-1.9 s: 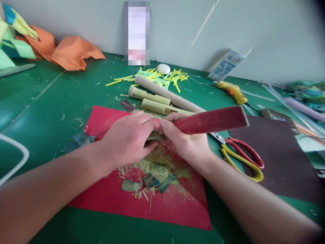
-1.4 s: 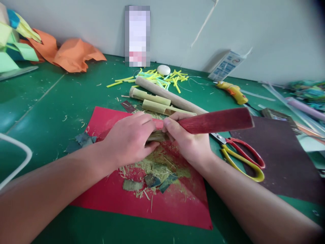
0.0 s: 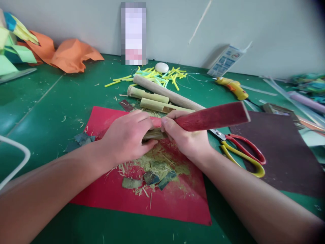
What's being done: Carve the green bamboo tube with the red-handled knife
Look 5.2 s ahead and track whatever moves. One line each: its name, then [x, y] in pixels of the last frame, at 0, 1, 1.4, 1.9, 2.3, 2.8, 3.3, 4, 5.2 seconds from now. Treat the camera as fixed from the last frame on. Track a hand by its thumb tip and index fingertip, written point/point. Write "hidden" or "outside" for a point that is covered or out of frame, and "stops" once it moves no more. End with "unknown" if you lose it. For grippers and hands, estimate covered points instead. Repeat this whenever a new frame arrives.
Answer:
red-handled carving knife: [204, 119] [211, 121] [199, 138] [203, 115] [203, 112] [198, 115] [184, 118] [196, 107] [209, 122]
green bamboo tube: [152, 135] [153, 135] [151, 134] [154, 131] [153, 130] [153, 130] [153, 128] [155, 126] [149, 125]
left hand: [155, 137]/[150, 133] [155, 138]/[153, 130] [154, 135]/[150, 132] [155, 133]/[155, 126] [155, 131]/[159, 123] [155, 132]/[156, 124] [153, 130]/[148, 127] [154, 130]/[151, 125] [165, 127]/[163, 105]
right hand: [161, 119]/[165, 131] [166, 119]/[170, 133] [161, 122]/[164, 134] [164, 115]/[166, 126] [165, 114]/[168, 126] [161, 114]/[166, 125] [155, 117]/[160, 126] [161, 112]/[167, 122] [164, 113]/[169, 126]

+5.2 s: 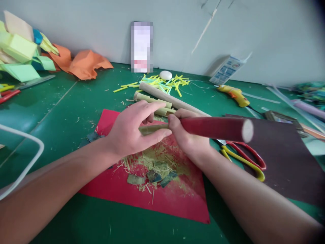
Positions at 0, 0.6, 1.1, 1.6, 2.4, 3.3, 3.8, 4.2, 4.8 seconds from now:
red-handled carving knife: [207, 127] [135, 105] [133, 120] [136, 127] [144, 140] [146, 126] [150, 128] [150, 130] [146, 115]
green bamboo tube: [154, 128] [158, 130] [161, 137] [160, 145] [168, 147] [163, 148] [165, 148] [166, 147] [163, 144]
left hand: [168, 130]/[167, 110] [150, 107]/[148, 105] [155, 115]/[157, 112] [162, 124]/[159, 131] [165, 138]/[167, 143] [169, 133]/[162, 141] [173, 130]/[163, 140] [171, 130]/[162, 140] [167, 129]/[158, 138]
right hand: [167, 117]/[172, 130] [163, 134]/[161, 122] [168, 144]/[168, 137] [160, 153]/[167, 150] [161, 149]/[168, 148] [159, 152]/[164, 147] [159, 151]/[161, 146] [160, 149]/[162, 146] [160, 149]/[166, 149]

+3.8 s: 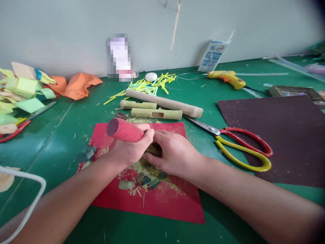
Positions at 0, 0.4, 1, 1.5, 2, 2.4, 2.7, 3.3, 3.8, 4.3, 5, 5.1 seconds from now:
red-handled carving knife: [129, 133] [131, 134] [123, 121] [128, 122] [130, 124] [129, 132] [119, 126] [125, 129] [121, 120] [125, 123] stops
green bamboo tube: [154, 149] [154, 148] [151, 145] [152, 147] [153, 146] [154, 146] [150, 144] [152, 146] [150, 144] [151, 145] stops
left hand: [153, 130]/[145, 142] [152, 130]/[143, 142] [147, 130]/[139, 140] [151, 128]/[143, 139] [153, 130]/[144, 140] [153, 134]/[142, 145] [149, 128]/[141, 141] [152, 130]/[145, 140] [148, 130]/[138, 140] [150, 127]/[143, 139] [150, 133]/[140, 143] [148, 132]/[137, 142]

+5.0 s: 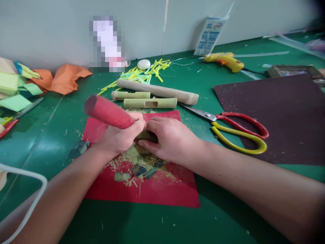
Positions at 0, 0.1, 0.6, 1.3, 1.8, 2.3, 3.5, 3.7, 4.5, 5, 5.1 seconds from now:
left hand: [144, 123]/[133, 134] [141, 123]/[130, 133] [143, 117]/[137, 130] [143, 117]/[136, 130] [145, 118]/[137, 130] [143, 117]/[138, 128] [139, 117]/[134, 127] [139, 117]/[134, 127] [139, 117]/[135, 127] [143, 118]/[137, 129] [142, 120]/[136, 130]

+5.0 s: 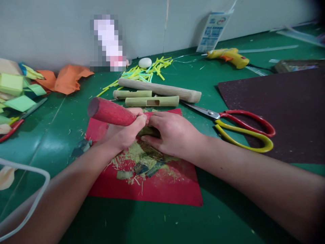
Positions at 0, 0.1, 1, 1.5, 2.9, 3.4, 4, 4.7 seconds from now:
red-handled carving knife: [116, 115] [116, 115] [115, 111] [111, 112] [109, 112] [115, 114] [110, 108] [118, 117]
left hand: [144, 116]/[139, 128] [144, 118]/[137, 129] [143, 115]/[137, 126] [142, 117]/[134, 130] [139, 112]/[134, 125] [142, 113]/[136, 125] [139, 113]/[132, 126] [146, 117]/[139, 128]

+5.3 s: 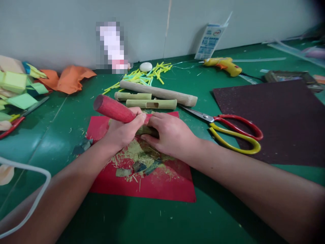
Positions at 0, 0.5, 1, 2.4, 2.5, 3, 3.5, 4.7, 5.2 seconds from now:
red-handled carving knife: [119, 112] [115, 109] [123, 115] [116, 110] [117, 111] [117, 114] [117, 112] [123, 122] [119, 116]

